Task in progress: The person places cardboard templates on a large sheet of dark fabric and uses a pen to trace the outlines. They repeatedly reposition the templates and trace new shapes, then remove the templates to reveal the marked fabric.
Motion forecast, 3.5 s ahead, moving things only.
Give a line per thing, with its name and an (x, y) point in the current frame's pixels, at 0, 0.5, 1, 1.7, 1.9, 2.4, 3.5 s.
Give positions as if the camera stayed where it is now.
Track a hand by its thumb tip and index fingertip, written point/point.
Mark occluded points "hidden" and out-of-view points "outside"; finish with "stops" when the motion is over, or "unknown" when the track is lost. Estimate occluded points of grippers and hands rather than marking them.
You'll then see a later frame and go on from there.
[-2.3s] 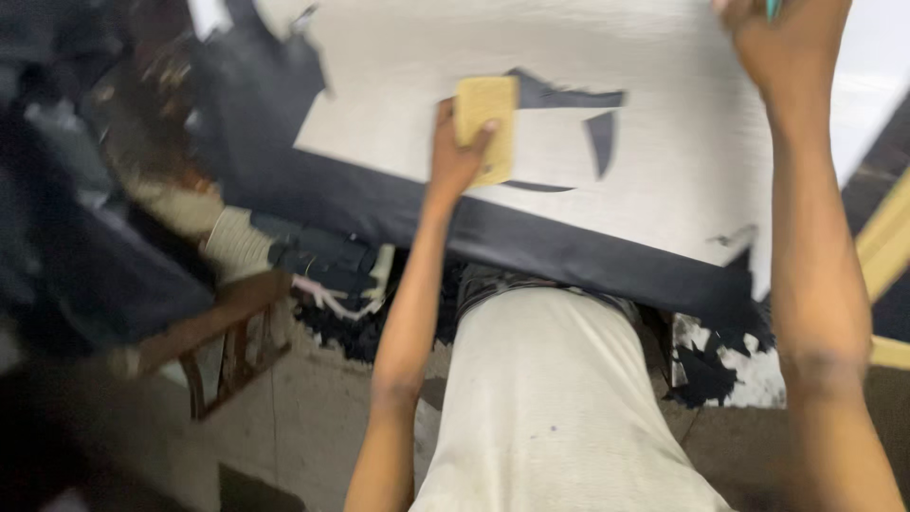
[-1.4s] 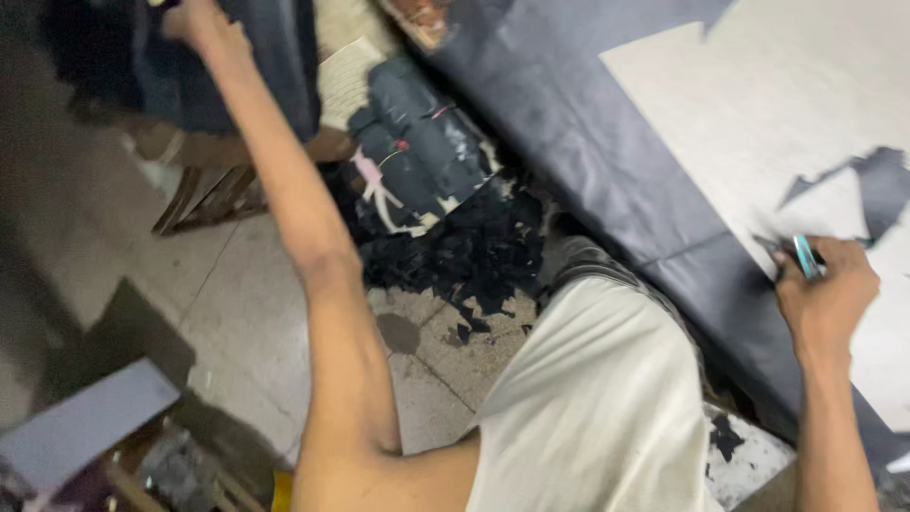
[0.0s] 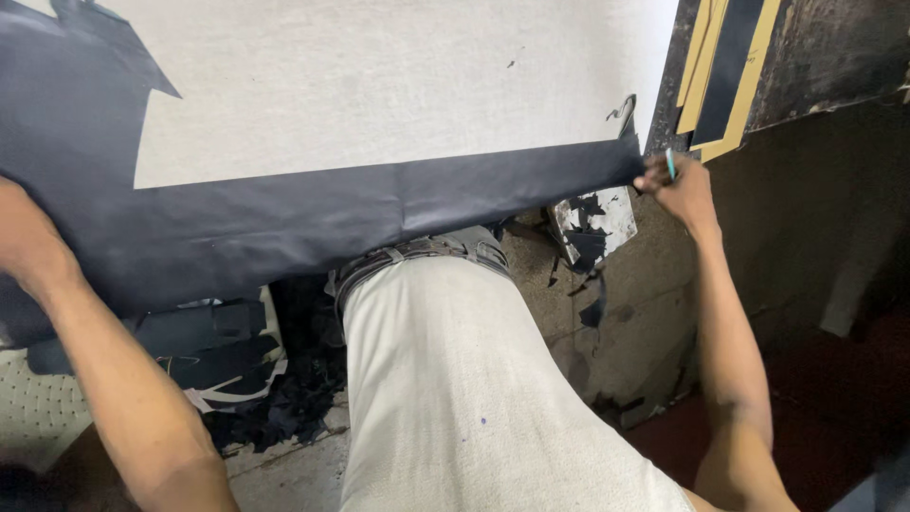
teal utility knife: (670, 165) (650, 146) (676, 79) (623, 166) (622, 163) (618, 161) (566, 137)
large dark leather sheet: (327, 220) (336, 231) (266, 101) (283, 141) (278, 155) (369, 156) (328, 157)
right hand: (633, 188)/(636, 171) (625, 137)/(637, 145) (667, 71)/(663, 48) (606, 152)/(621, 167) (606, 154)/(614, 163) (602, 155)/(609, 155) (541, 134)/(553, 112)

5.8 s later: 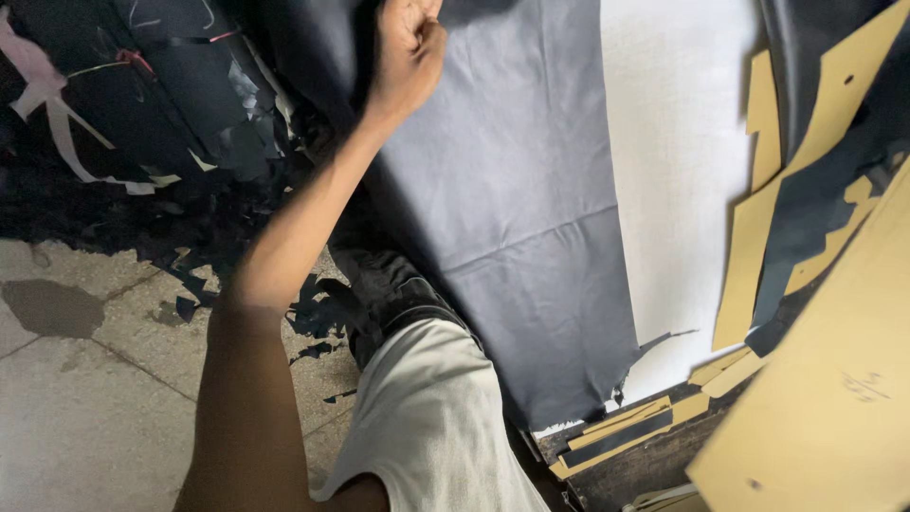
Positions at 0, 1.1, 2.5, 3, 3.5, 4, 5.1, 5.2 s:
teal utility knife: hidden (466, 362) (578, 424) (607, 359) (617, 371) (582, 385) (574, 390) (574, 391)
long cardboard template: hidden (504, 142) (515, 239) (547, 273) (541, 272) (537, 277) (529, 236) (531, 238)
left hand: (435, 26)/(436, 3) (427, 35)/outside (474, 194)/(488, 144) (537, 392)/(573, 373) (528, 401)/(559, 376) (539, 376)/(557, 366) (449, 171)/(457, 130) (450, 173)/(457, 131)

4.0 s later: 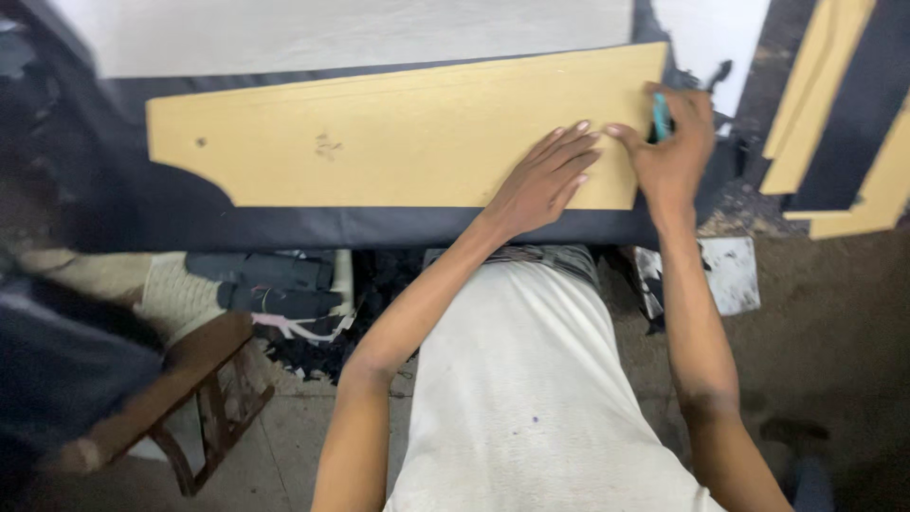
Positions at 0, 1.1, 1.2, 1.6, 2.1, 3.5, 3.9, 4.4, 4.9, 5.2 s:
teal utility knife: (660, 117) (673, 128) (669, 131) (673, 126) (664, 113) (688, 107) (666, 163) (639, 289) (441, 417) (447, 419)
long cardboard template: (412, 139) (371, 128) (368, 129) (389, 129) (411, 112) (424, 113) (400, 118) (393, 134) (300, 233) (292, 249)
left hand: (574, 182)/(588, 146) (281, 187)/(240, 172) (281, 188)/(240, 173) (288, 187)/(245, 172) (279, 180)/(248, 166) (289, 170)/(233, 155) (371, 158)/(260, 124) (331, 167)/(223, 117) (334, 187)/(233, 143) (332, 198)/(235, 162)
right hand: (615, 133)/(647, 98) (629, 147)/(672, 102) (624, 146)/(669, 97) (632, 144)/(667, 103) (626, 147)/(674, 115) (639, 144)/(713, 75) (624, 174)/(675, 138) (591, 266)/(607, 253) (395, 415)/(382, 423) (398, 425)/(385, 427)

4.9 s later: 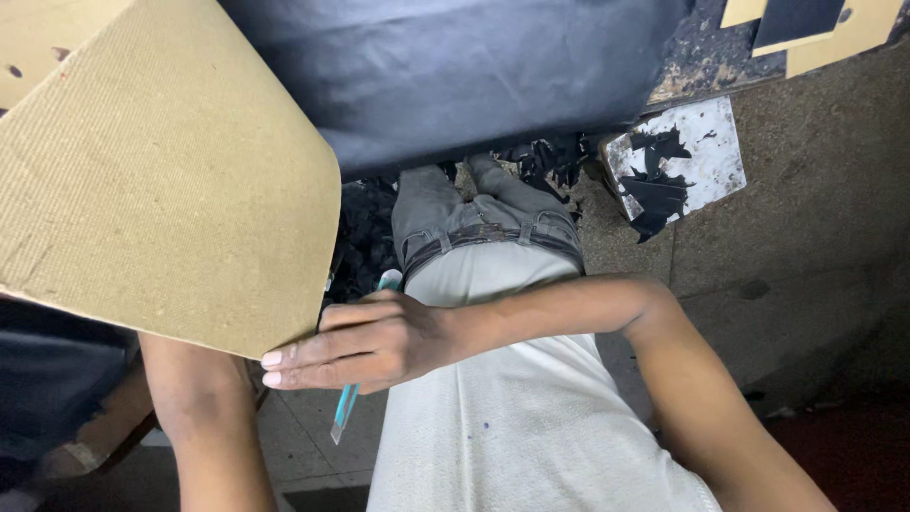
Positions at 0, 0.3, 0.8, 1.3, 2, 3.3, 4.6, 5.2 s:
teal utility knife: (361, 363) (371, 363) (446, 329) (466, 279) (573, 98) (579, 87) hidden hidden
long cardboard template: (171, 178) (168, 200) (280, 104) (247, 70) (271, 46) (271, 45) (279, 32) (279, 32)
left hand: (235, 125)/(90, 89) (237, 140)/(104, 113) (227, 109)/(91, 59) (209, 106)/(55, 56) (205, 107)/(41, 52) (207, 108)/(43, 61) (288, 63)/(135, 15) (318, 78)/(177, 22)
right hand: (307, 370)/(277, 381) (314, 379)/(284, 385) (391, 304)/(383, 301) (427, 241)/(416, 241) (548, 88)/(556, 49) (553, 76)/(561, 52) unknown

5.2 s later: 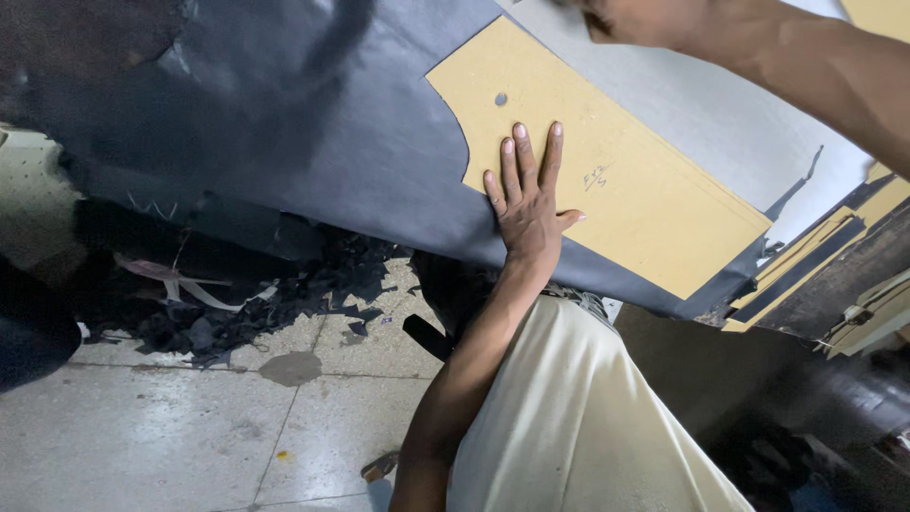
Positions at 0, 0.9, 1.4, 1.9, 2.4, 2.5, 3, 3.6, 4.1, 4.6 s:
teal utility knife: hidden (666, 170) (763, 258) (722, 234) (653, 294) (644, 301) (638, 306) (694, 309) (602, 279) (464, 107)
left hand: (580, 218)/(556, 134) (548, 221)/(493, 127) (527, 194)/(515, 131) (627, 282)/(695, 231) (618, 279)/(688, 231) (617, 277)/(690, 231) (651, 247)/(701, 216) (717, 240)/(715, 236) (510, 142)/(457, 52) (554, 146)/(515, 75)
right hand: (545, 42)/(532, 24) (637, 179)/(641, 147) (746, 242)/(751, 234) (722, 233)/(732, 223) (652, 299)/(656, 291) (641, 307)/(644, 299) (639, 304)/(640, 298) (689, 314)/(695, 305) (599, 278)/(600, 265) (460, 124)/(453, 99)

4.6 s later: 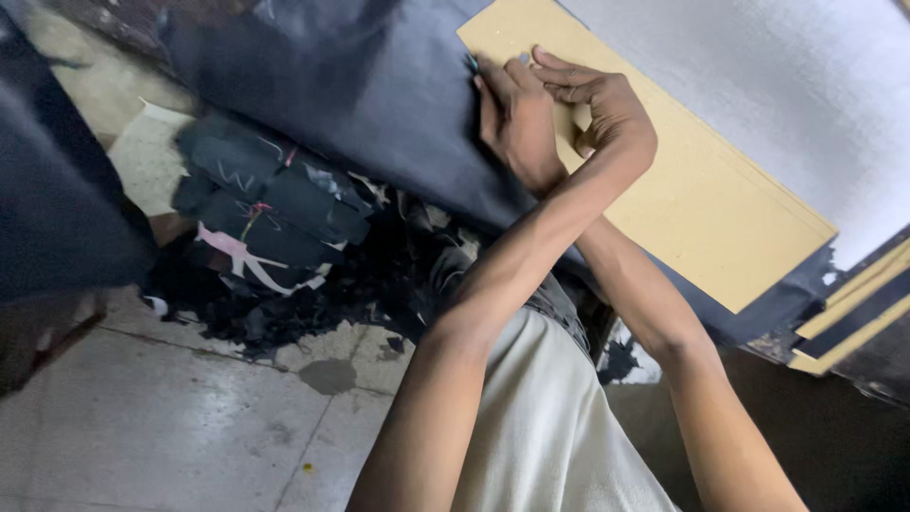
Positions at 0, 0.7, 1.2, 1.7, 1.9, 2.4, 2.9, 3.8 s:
teal utility knife: (483, 63) (503, 73) (507, 139) (490, 163) (496, 159) (662, 281) (729, 340) (785, 195)
long cardboard template: (668, 171) (668, 171) (668, 171) (668, 171) (668, 171) (668, 171) (668, 171) (684, 189)
left hand: (586, 139)/(546, 64) (591, 145)/(553, 84) (598, 166)/(573, 119) (579, 165)/(563, 126) (555, 166)/(544, 132) (503, 80)/(501, 42) unknown
right hand: (479, 79)/(473, 53) (502, 109)/(491, 62) (508, 145)/(506, 134) (484, 173)/(487, 167) (501, 181)/(499, 155) (636, 287)/(632, 255) (700, 344)/(706, 316) (750, 225)/(787, 185)

